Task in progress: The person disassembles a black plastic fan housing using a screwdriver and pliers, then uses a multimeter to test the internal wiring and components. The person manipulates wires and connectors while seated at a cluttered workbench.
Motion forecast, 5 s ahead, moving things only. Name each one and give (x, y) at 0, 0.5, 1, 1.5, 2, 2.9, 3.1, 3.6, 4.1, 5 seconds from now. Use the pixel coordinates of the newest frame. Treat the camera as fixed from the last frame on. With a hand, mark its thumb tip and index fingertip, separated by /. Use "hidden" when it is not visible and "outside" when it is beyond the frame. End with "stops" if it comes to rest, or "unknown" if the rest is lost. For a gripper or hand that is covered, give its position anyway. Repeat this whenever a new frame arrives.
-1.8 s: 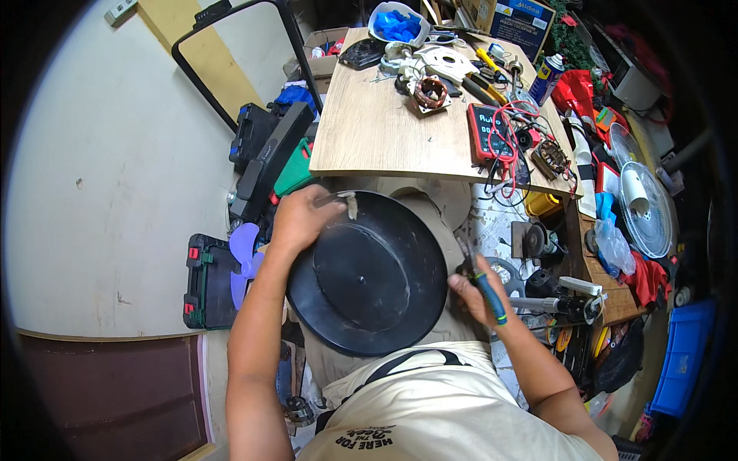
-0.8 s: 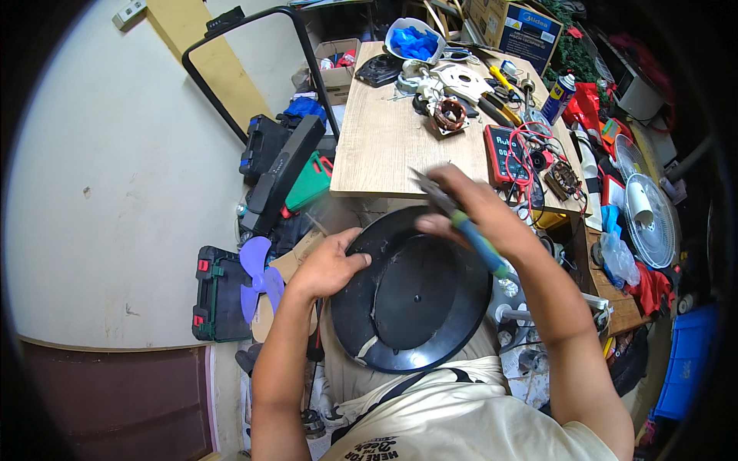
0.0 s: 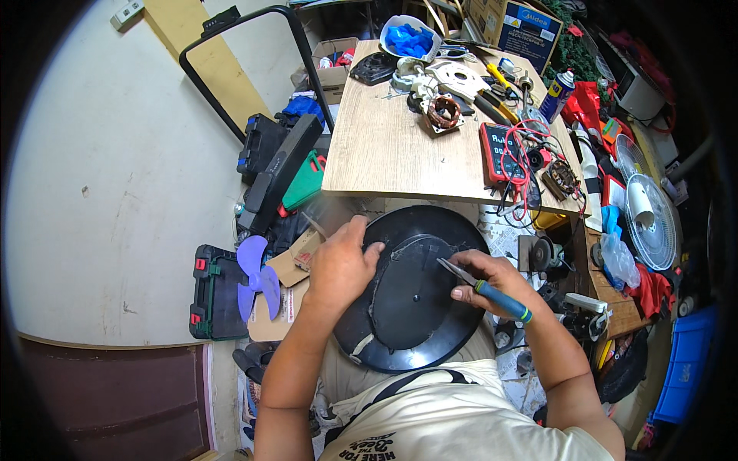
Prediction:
green and blue needle-nose pliers: (485, 289) (443, 237) (446, 255) (409, 217) (445, 246) (444, 235) (435, 220) (435, 219) (429, 221) (451, 246)
left hand: (381, 245)/(363, 224) (368, 261)/(374, 242) (375, 259)/(382, 222) (390, 245)/(385, 240) (375, 257)/(386, 242) (377, 256)/(388, 240) (377, 257)/(385, 241) (380, 258)/(390, 245) (374, 260)/(382, 246) (372, 273)/(378, 255)
right hand: (452, 295)/(451, 266) (424, 266)/(437, 267) (437, 248)/(443, 227) (463, 231)/(410, 195) (439, 265)/(433, 260) (427, 253)/(427, 251) (424, 228)/(421, 235) (426, 231)/(423, 241) (408, 218)/(430, 246) (437, 251)/(446, 274)

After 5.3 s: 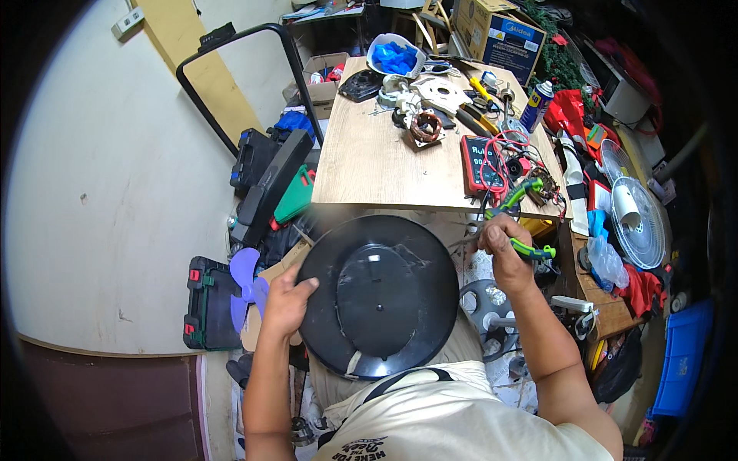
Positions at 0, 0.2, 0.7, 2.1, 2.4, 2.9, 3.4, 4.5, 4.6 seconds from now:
round black fan base: (378, 297) (367, 281) (349, 299) (372, 304) (380, 302) (369, 312) (365, 321) (363, 327) (362, 326)
green and blue needle-nose pliers: (498, 228) (473, 252) (435, 261) (387, 321) (383, 323) (395, 279) (396, 306) stops
left hand: (316, 283)/(322, 263) (308, 306)/(300, 286) (312, 250)/(315, 237) (314, 303)/(320, 287) (324, 307)/(329, 289) (331, 289)/(335, 285) (331, 297)/(333, 292) stops
right hand: (491, 229)/(481, 244) (444, 262)/(452, 256) (424, 263)/(422, 253) (364, 331)/(370, 321) (352, 332)/(361, 320) (377, 268)/(386, 297) (378, 314)/(390, 329) stops

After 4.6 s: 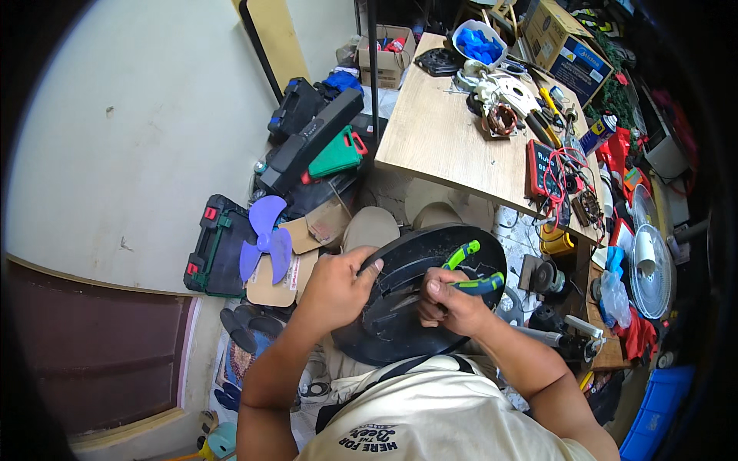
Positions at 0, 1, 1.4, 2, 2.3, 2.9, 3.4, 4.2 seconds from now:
round black fan base: (415, 296) (433, 276) (509, 103) (380, 221) (326, 150) (412, 136) stops
green and blue needle-nose pliers: (447, 281) (548, 272) (649, 208) (500, 196) (503, 191) (471, 117) (428, 125) (426, 125)
black fan stand housing with switch and wires: hidden hidden (393, 283) (393, 283) (393, 283) (393, 283) (393, 283) (343, 253)
left hand: (380, 264)/(379, 257) (337, 221)/(348, 215) (313, 190)/(344, 190) (246, 203)/(277, 195) (213, 212)/(240, 186) (345, 155)/(351, 147) (337, 256)/(354, 237) (287, 251)/(306, 228)
right hand: (430, 283)/(436, 302) (510, 257)/(519, 261) (620, 158)/(621, 157) (460, 222)/(461, 188) (467, 216)/(479, 190) (442, 131)/(444, 116) (466, 145)/(453, 122) (382, 228)/(372, 208)

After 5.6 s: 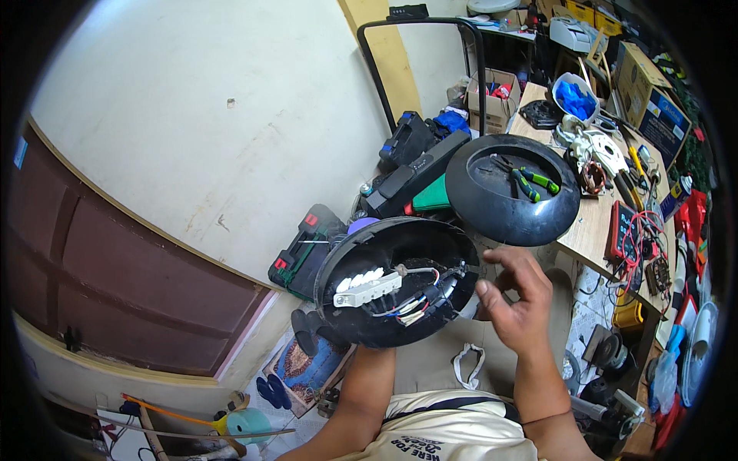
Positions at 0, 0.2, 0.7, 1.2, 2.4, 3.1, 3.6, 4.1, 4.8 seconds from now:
black fan stand housing with switch and wires: (397, 282) (408, 264) (437, 284) (441, 282) (453, 291) (447, 292) (435, 293) (430, 294) (427, 293)
left hand: (362, 266)/(380, 246) (370, 260)/(391, 240) (389, 279)/(416, 274) (401, 294)/(409, 270) (422, 299)/(430, 281) (411, 293)/(421, 271) (422, 326)/(415, 274) (415, 313)/(408, 266) (409, 304)/(412, 262)
right hand: (471, 288)/(482, 258) (437, 305)/(444, 275) (427, 302)/(437, 275) (438, 292)/(441, 278) (452, 282)/(450, 289) (442, 289)/(448, 286) (436, 289)/(435, 286) (430, 288)/(431, 284) (429, 286)/(434, 285)

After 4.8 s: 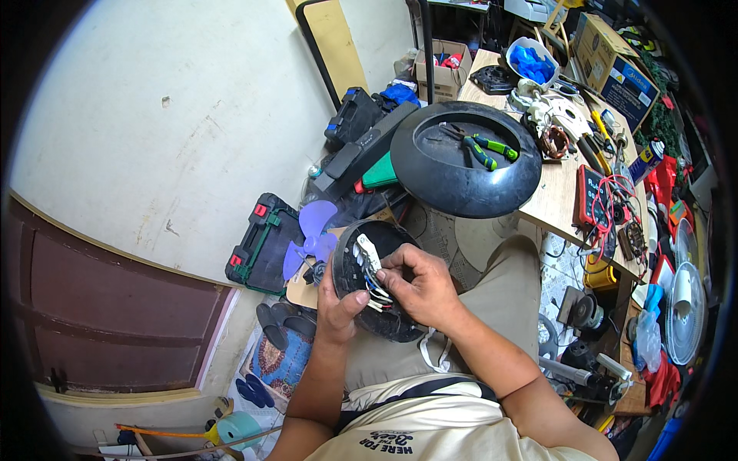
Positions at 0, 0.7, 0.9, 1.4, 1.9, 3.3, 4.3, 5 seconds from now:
black fan stand housing with switch and wires: (381, 280) (376, 277) (368, 265) (354, 276) (362, 279) (426, 304) (382, 290) (387, 293)
left hand: (361, 295)/(361, 247) (350, 281)/(359, 245) (332, 258)/(351, 232) (311, 261)/(338, 234) (324, 271)/(345, 241) (453, 349)/(415, 276) (365, 307)/(346, 254) (370, 309)/(352, 256)
right hand: (382, 272)/(387, 269) (377, 267)/(386, 265) (374, 259)/(381, 249) (385, 257)/(386, 227) (392, 253)/(387, 229) (445, 296)/(435, 277) (356, 222)/(370, 240) (367, 229)/(383, 250)

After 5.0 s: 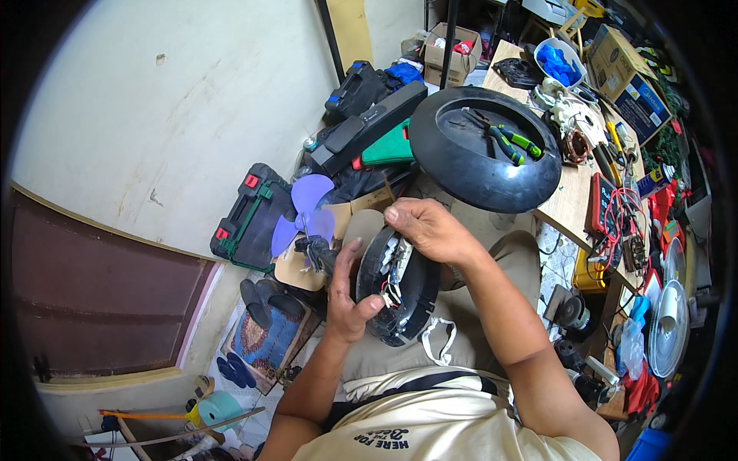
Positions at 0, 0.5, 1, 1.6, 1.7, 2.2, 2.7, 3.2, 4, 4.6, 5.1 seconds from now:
black fan stand housing with switch and wires: (398, 284) (383, 276) (370, 265) (345, 247) (340, 257) (340, 319) (328, 223) (337, 221) (356, 230) (359, 236) (376, 242)
left hand: (382, 301)/(358, 239) (353, 283)/(342, 227) (329, 258)/(336, 213) (293, 237)/(320, 210) (278, 254)/(312, 214) (257, 350)/(298, 258) (261, 229)/(299, 184) (269, 208)/(312, 180) (297, 210)/(325, 176) (309, 212)/(319, 168) (328, 219)/(348, 194)
right hand: (383, 212)/(394, 236) (359, 196)/(370, 226) (364, 195)/(369, 190) (387, 256)/(387, 247) (393, 253)/(392, 222) (453, 364)/(443, 278) (373, 199)/(366, 163) (380, 191)/(375, 162) (398, 203)/(393, 175) (400, 205)/(392, 181) (412, 210)/(403, 190)

